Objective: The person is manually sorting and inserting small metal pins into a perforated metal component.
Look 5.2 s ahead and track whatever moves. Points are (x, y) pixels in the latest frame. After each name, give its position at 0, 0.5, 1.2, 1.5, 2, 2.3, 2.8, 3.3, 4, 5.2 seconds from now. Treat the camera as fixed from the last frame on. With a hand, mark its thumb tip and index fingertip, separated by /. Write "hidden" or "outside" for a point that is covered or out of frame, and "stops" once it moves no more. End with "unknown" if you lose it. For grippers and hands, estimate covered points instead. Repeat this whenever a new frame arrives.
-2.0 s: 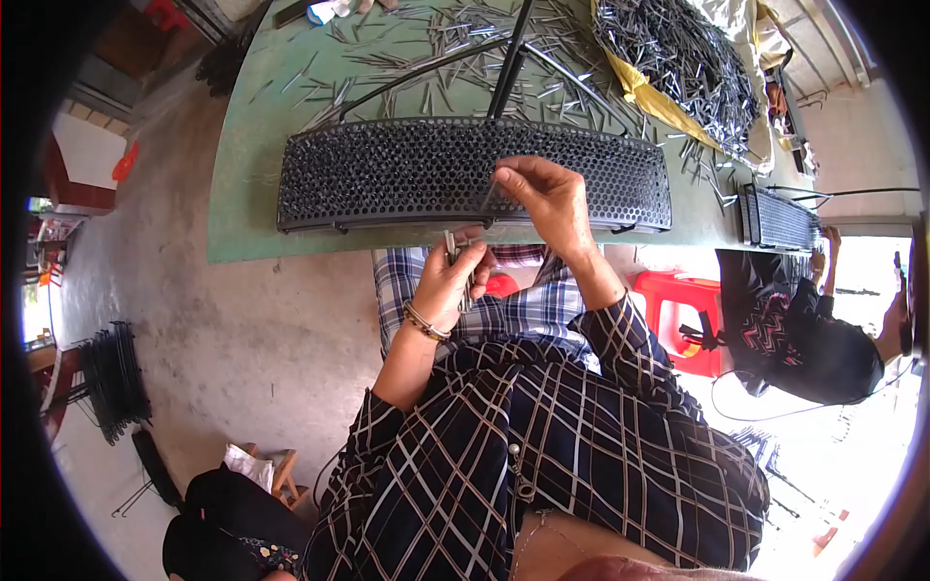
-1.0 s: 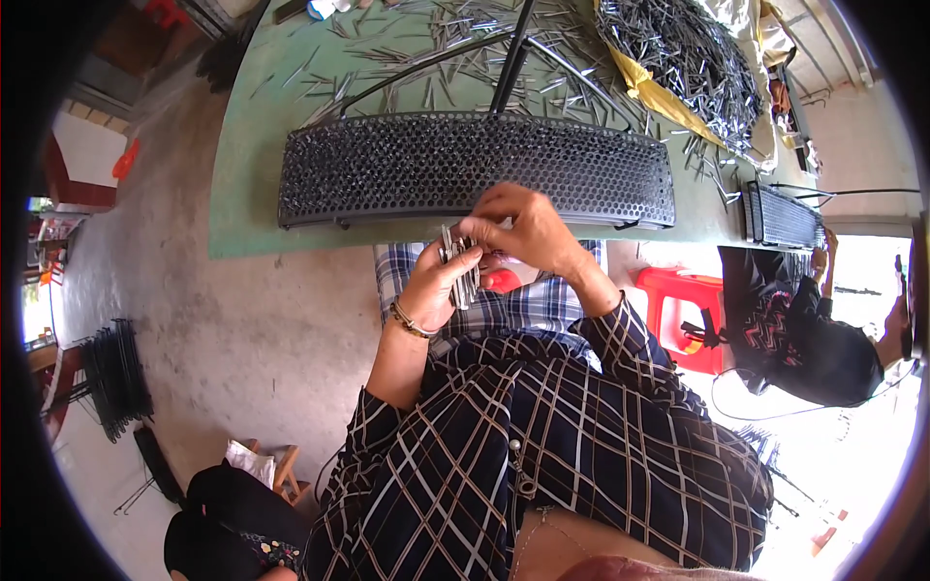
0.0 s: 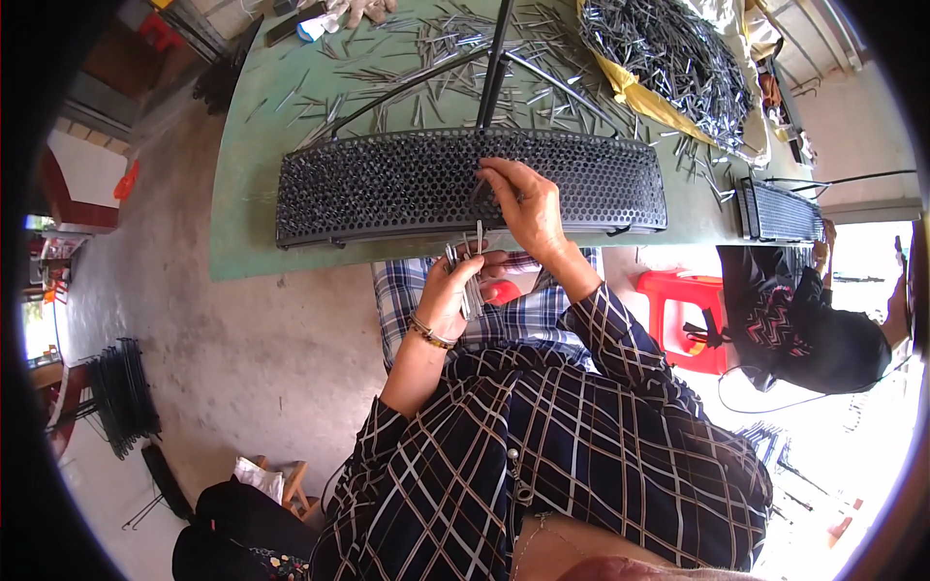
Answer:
left hand: (478, 256)/(486, 245) (477, 254)/(484, 245) (484, 262)/(500, 250) (479, 262)/(495, 251) (481, 272)/(496, 253) (482, 272)/(494, 251) (479, 271)/(491, 254) (488, 278)/(507, 262) (479, 278)/(496, 259) (483, 275)/(500, 260)
right hand: (492, 176)/(487, 162) (477, 199)/(478, 182) (488, 192)/(488, 179) (474, 230)/(476, 222) (478, 183)/(479, 174) (471, 200)/(472, 190) (471, 222)/(475, 214) (473, 208)/(476, 209) (459, 194)/(460, 184) (462, 207)/(456, 192)

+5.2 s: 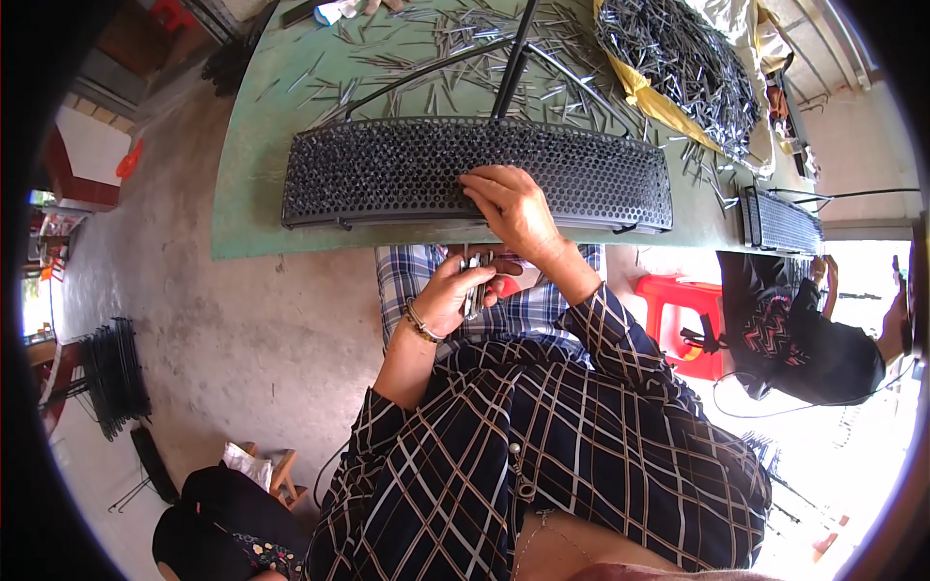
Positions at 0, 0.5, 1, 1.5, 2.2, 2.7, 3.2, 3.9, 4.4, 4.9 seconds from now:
bundle of thin metal pins: (474, 282) (482, 278) (513, 268) (507, 264) (512, 252) (528, 259) (536, 267) (520, 243) (523, 234) (519, 223)
left hand: (490, 265)/(507, 251) (500, 267)/(514, 259) (532, 249)/(548, 243) (520, 250)/(531, 225) (493, 219)/(503, 210) (522, 223)/(537, 226) (538, 231)/(560, 238) (527, 251)/(535, 258) (536, 246)/(540, 242) (530, 233)/(535, 230)
right hand: (473, 195)/(469, 180) (482, 230)/(480, 217) (538, 162)/(535, 155) (528, 156)/(525, 143) (532, 276)/(519, 230) (543, 300)/(527, 276) (549, 291)/(539, 265) (534, 234)/(531, 220) (542, 233)/(537, 230) (579, 182)/(573, 173)

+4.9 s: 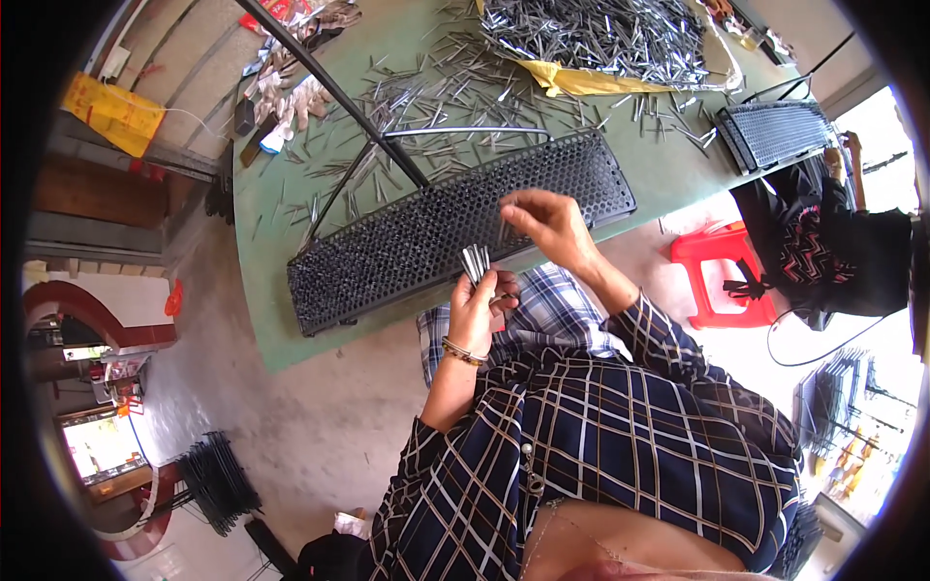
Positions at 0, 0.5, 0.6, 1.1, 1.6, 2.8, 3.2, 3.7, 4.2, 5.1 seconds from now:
bundle of thin metal pins: (478, 269) (477, 276) (478, 275) (478, 276) (482, 274) (476, 262) (485, 269) (487, 268) (487, 259) (510, 261)
thin metal pin: (504, 228) (474, 199) (479, 197) hidden hidden hidden hidden hidden hidden hidden
thin metal pin: hidden hidden hidden hidden hidden (500, 218) (491, 188) hidden hidden hidden
left hand: (490, 274)/(497, 268) (489, 283)/(496, 277) (489, 283)/(496, 277) (490, 283)/(497, 277) (492, 280)/(500, 274) (492, 265)/(498, 261) (500, 272)/(508, 267) (502, 273)/(510, 267) (500, 266)/(510, 259) (514, 263)/(524, 262)
right hand: (505, 215)/(501, 207) (480, 188)/(475, 176) (481, 186)/(475, 174) (476, 193)/(469, 180) (478, 203)/(476, 195) (498, 202)/(493, 195) (493, 180)/(488, 173) (494, 195)/(486, 183) (501, 221)/(501, 211) (509, 182)/(504, 169)

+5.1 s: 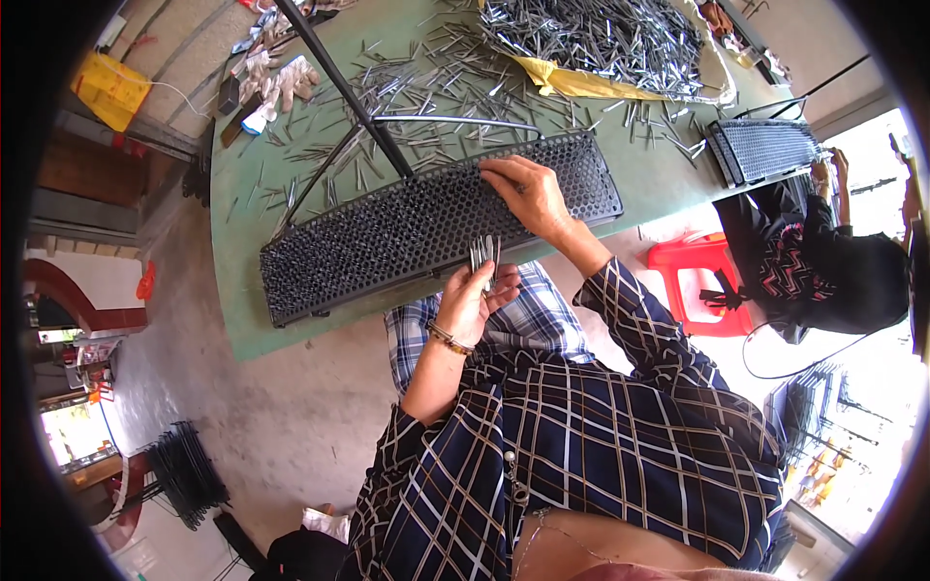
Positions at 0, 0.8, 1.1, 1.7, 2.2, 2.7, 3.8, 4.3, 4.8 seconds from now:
bundle of thin metal pins: (484, 260) (479, 258) (480, 256) (472, 253) (462, 264) stops
right hand: (490, 180)/(486, 166) (490, 183)/(487, 174) (491, 183)/(489, 175) (485, 231)/(488, 220) (478, 209)/(478, 204) (448, 190)/(446, 178) (451, 209)/(446, 199) (451, 204)/(451, 195) (449, 200)/(456, 195)

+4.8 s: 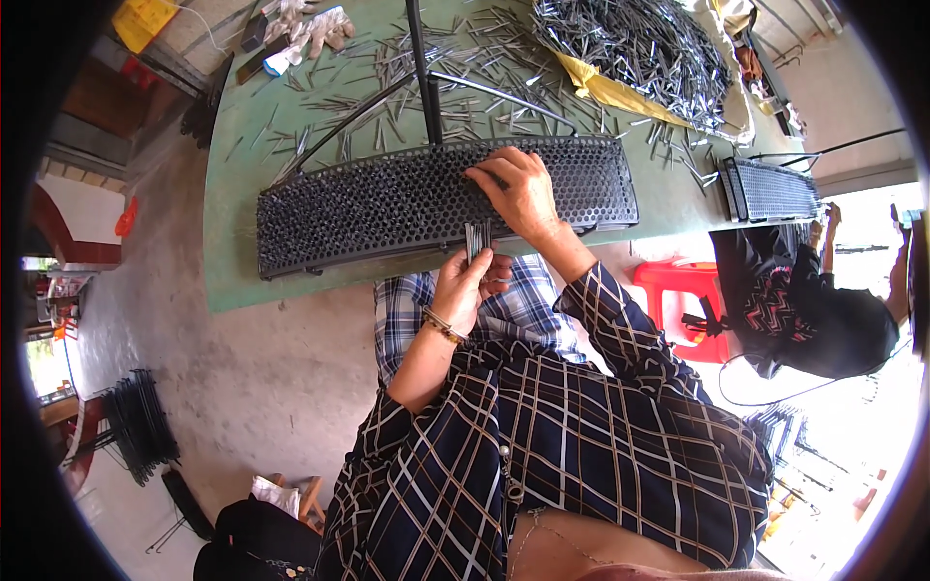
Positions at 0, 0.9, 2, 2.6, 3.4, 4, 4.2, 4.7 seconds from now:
right hand: (473, 177)/(482, 173) (498, 210)/(502, 206) (495, 166)/(502, 155) (487, 180)/(492, 166) (486, 181)/(486, 170) (495, 175)/(494, 164) stops

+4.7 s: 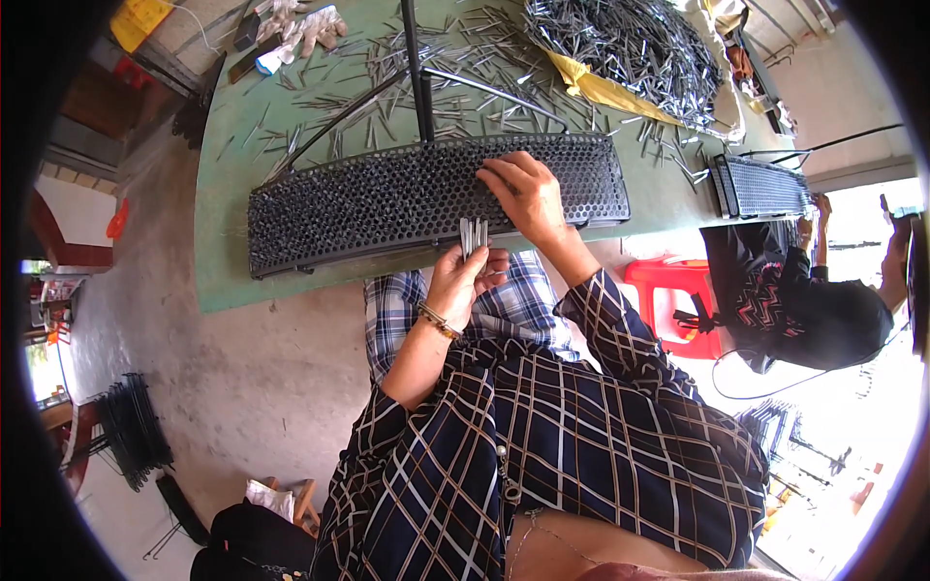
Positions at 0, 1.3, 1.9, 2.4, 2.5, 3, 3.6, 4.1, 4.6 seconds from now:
thin metal pin: hidden hidden hidden hidden hidden hidden (476, 241) (487, 188) (481, 176)
right hand: (490, 177)/(490, 165) (480, 212)/(483, 208) (465, 173)/(467, 161) (459, 183)/(460, 171) (457, 186)/(458, 178) (461, 187)/(463, 177) (472, 224)/(478, 218) (488, 175)/(492, 169) (481, 166)/(484, 156)

